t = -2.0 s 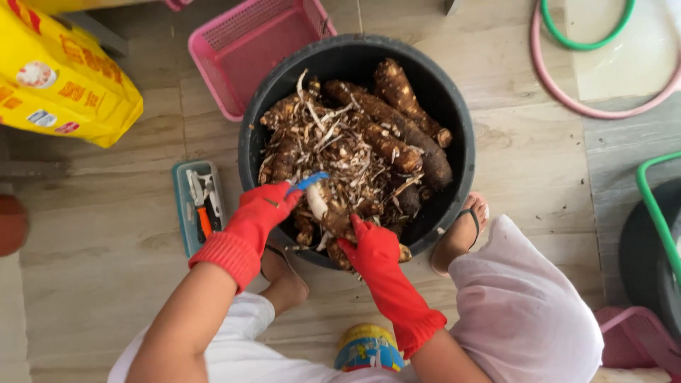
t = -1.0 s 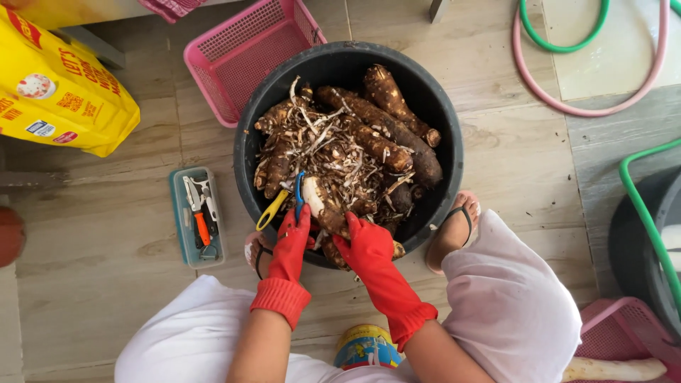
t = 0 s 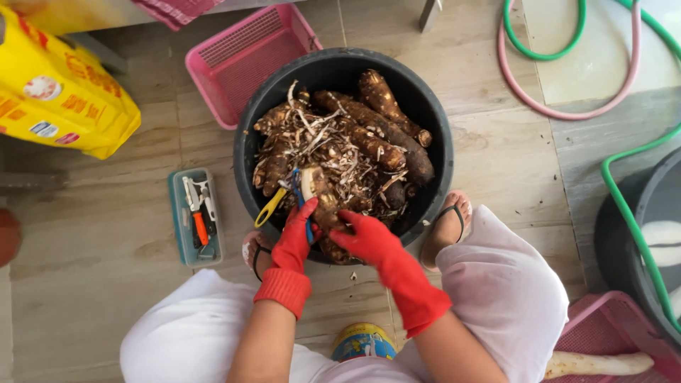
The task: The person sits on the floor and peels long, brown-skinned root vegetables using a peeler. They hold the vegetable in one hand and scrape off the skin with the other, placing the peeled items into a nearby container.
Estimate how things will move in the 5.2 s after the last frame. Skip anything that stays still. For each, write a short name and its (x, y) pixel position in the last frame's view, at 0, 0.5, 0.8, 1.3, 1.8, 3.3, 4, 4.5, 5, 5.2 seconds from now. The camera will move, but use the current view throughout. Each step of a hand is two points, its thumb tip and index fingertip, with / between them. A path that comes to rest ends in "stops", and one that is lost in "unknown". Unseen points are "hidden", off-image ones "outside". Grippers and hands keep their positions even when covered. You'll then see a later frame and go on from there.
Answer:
long taro root, partly peeled: (326, 211) (358, 218) (362, 230) (363, 237) (351, 250) (357, 249) (363, 241) stops
blue peeler: (301, 200) (313, 196) (320, 243) (306, 228) (296, 198) (315, 219) (348, 251) (332, 223) (306, 183) (327, 201)
left hand: (318, 199)/(311, 204) (330, 225)/(327, 195) (327, 231)/(328, 213) (322, 217)/(320, 202) (301, 189)/(295, 181) (314, 213)/(305, 198) (338, 238)/(336, 222) (327, 213)/(326, 206) (311, 184)/(305, 182) (323, 199)/(316, 193)
right hand: (333, 233)/(341, 213) (348, 226)/(358, 194) (354, 240)/(364, 205) (349, 249)/(360, 212) (341, 270)/(354, 221) (345, 257)/(358, 220) (351, 238)/(362, 212) (351, 240)/(365, 212) (351, 243)/(366, 212) (348, 241)/(368, 207)

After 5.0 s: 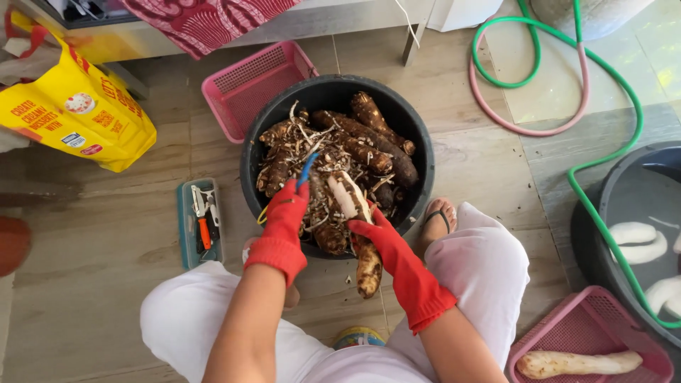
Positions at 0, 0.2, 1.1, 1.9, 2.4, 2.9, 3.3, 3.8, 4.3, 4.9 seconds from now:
long taro root, partly peeled: (361, 228) (358, 226) (358, 228) (357, 227) (357, 230) (357, 230) (359, 230) (364, 211) (355, 185) (360, 135)
blue peeler: (305, 172) (323, 180) (343, 207) (311, 181) (323, 184) (327, 191) (310, 183) (320, 214) stops
yellow-handled knife: (264, 214) (264, 214) (264, 214) (264, 214) (264, 214) (264, 214) (264, 214) hidden hidden (301, 120)
left hand: (309, 185)/(304, 185) (320, 193)/(313, 192) (340, 218)/(333, 209) (316, 196)/(309, 195) (325, 199)/(318, 196) (328, 204)/(319, 202) (313, 197)/(307, 199) (288, 207)/(275, 198) (301, 214)/(285, 200) (299, 140)/(299, 135)
right hand: (344, 221)/(358, 202) (342, 222)/(360, 199) (344, 222)/(365, 198) (340, 231)/(362, 195) (343, 227)/(362, 203) (341, 228)/(363, 201) (343, 234)/(366, 201) (352, 206)/(367, 193) (330, 179)/(350, 147) (338, 155)/(356, 117)

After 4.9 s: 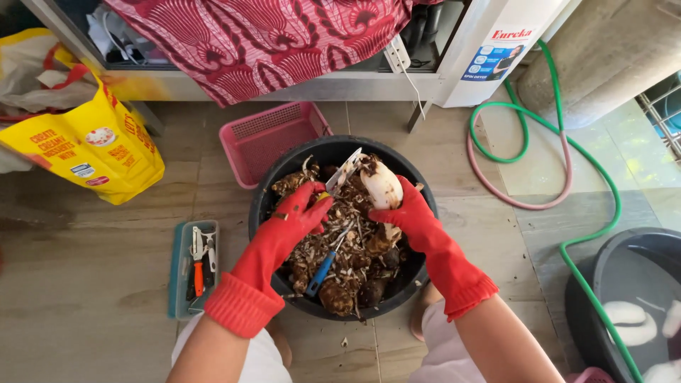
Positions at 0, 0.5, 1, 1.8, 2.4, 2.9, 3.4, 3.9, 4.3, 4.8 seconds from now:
yellow-handled knife: (335, 182) (333, 145) (343, 155) (344, 166) (357, 173) (362, 173) (364, 176) (367, 179) (343, 165) (319, 211)
left hand: (328, 199)/(326, 193) (323, 165)/(330, 146) (330, 167)/(333, 139) (364, 197)/(354, 144) (384, 206)/(362, 143) (378, 201)/(359, 151) (376, 197)/(366, 154) (374, 190)/(369, 156) (344, 181)/(339, 156) (326, 214)/(321, 206)
right hand: (362, 216)/(380, 180) (367, 216)/(373, 178) (364, 214)/(370, 173) (358, 209)/(360, 177) (358, 222)/(364, 181) (359, 216)/(367, 176) (363, 212)/(371, 178) (365, 215)/(376, 179) (362, 214)/(374, 178) (379, 176)/(395, 162)

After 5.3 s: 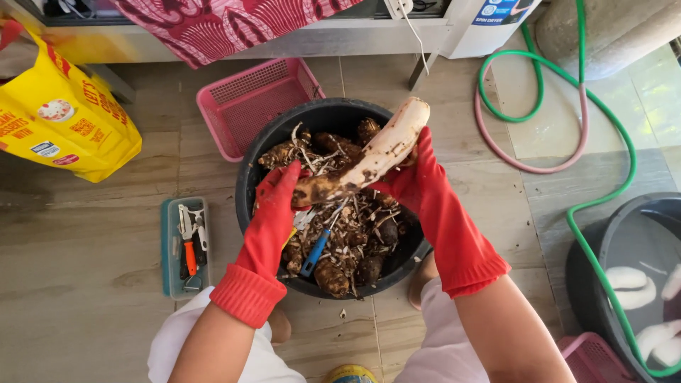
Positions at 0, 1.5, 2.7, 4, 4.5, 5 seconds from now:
long taro root, partly peeled: (367, 168) (323, 174) (374, 179) (373, 189) (380, 191) (361, 204)
blue peeler: (320, 244) (320, 244) (327, 227) (350, 173) (373, 192) (318, 143)
left hand: (300, 164)/(306, 173) (278, 147)/(272, 155) (326, 241)/(316, 228) (342, 193)/(344, 182) (355, 204)/(354, 195) (311, 161)/(304, 165)
right hand: (425, 131)/(387, 137) (363, 224)/(339, 219) (359, 209)/(361, 184) (371, 217)/(367, 175) (378, 219)/(378, 179) (359, 241)/(354, 181)

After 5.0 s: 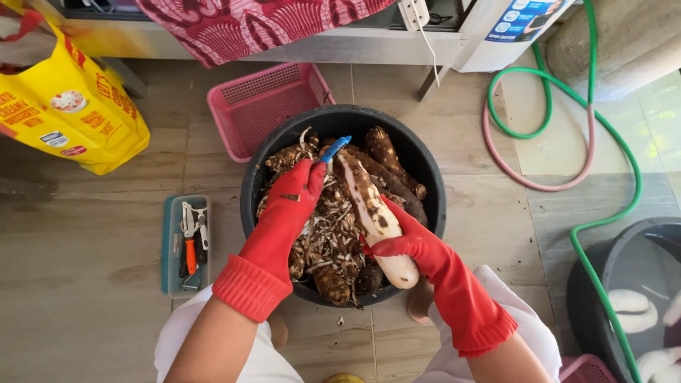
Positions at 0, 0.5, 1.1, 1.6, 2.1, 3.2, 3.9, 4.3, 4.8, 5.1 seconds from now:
long taro root, partly peeled: (373, 215) (385, 201) (370, 215) (381, 204) (378, 210) (361, 214) (380, 195) (380, 198) (374, 208) (375, 208)
blue peeler: (333, 151) (379, 214) (326, 144) (382, 206) (343, 154) (288, 152) (371, 207) (373, 212) (342, 184) (349, 195)
left hand: (324, 168)/(316, 171) (360, 219)/(357, 211) (319, 170)/(315, 176) (363, 218)/(362, 216) (325, 165)/(332, 166) (326, 163)/(304, 155) (353, 228)/(359, 214) (344, 225)/(353, 209) (331, 203)/(331, 191) (339, 212)/(340, 197)
right hand: (370, 252)/(367, 191) (369, 233)/(379, 179) (366, 260)/(368, 196) (382, 225)/(384, 190) (381, 237)/(376, 192) (371, 241)/(361, 205) (372, 229)/(379, 189) (367, 234)/(382, 189) (355, 247)/(373, 194) (355, 245)/(377, 191)

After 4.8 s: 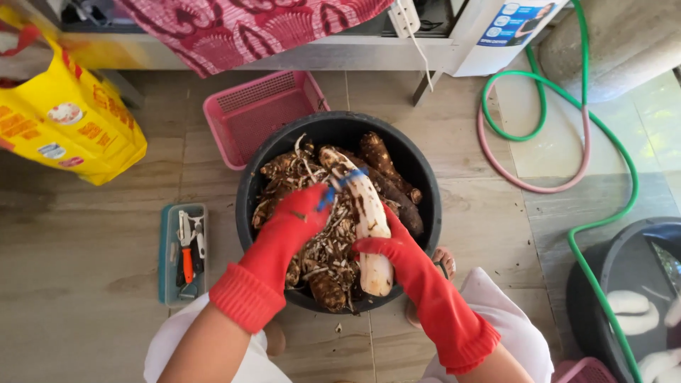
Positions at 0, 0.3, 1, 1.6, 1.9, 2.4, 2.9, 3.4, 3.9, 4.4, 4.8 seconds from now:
long taro root, partly peeled: (369, 211) (370, 210) (376, 201) (371, 210) (371, 201) (374, 197) (375, 206) (374, 210) (370, 210) (378, 220) (358, 225)
blue peeler: (338, 187) (346, 198) (360, 215) (304, 156) (359, 216) (357, 211) (347, 181) (324, 165) (345, 179) (299, 152) (312, 162)
left hand: (327, 206)/(327, 194) (335, 215)/(337, 200) (350, 229)/(359, 219) (302, 181)/(300, 177) (347, 230)/(357, 223) (342, 230)/(352, 226) (335, 201)/(338, 184) (317, 189)/(318, 180) (331, 198)/(331, 185) (312, 176)/(314, 174) (335, 166)/(329, 179)
right hand: (350, 249)/(369, 196) (350, 247)/(372, 193) (370, 226)/(375, 196) (367, 239)/(370, 205) (364, 233)/(374, 194) (381, 225)/(361, 221) (389, 229)/(366, 229) (389, 228)/(361, 231) (398, 222)/(360, 229) (406, 228)/(363, 238) (377, 231)/(353, 224)

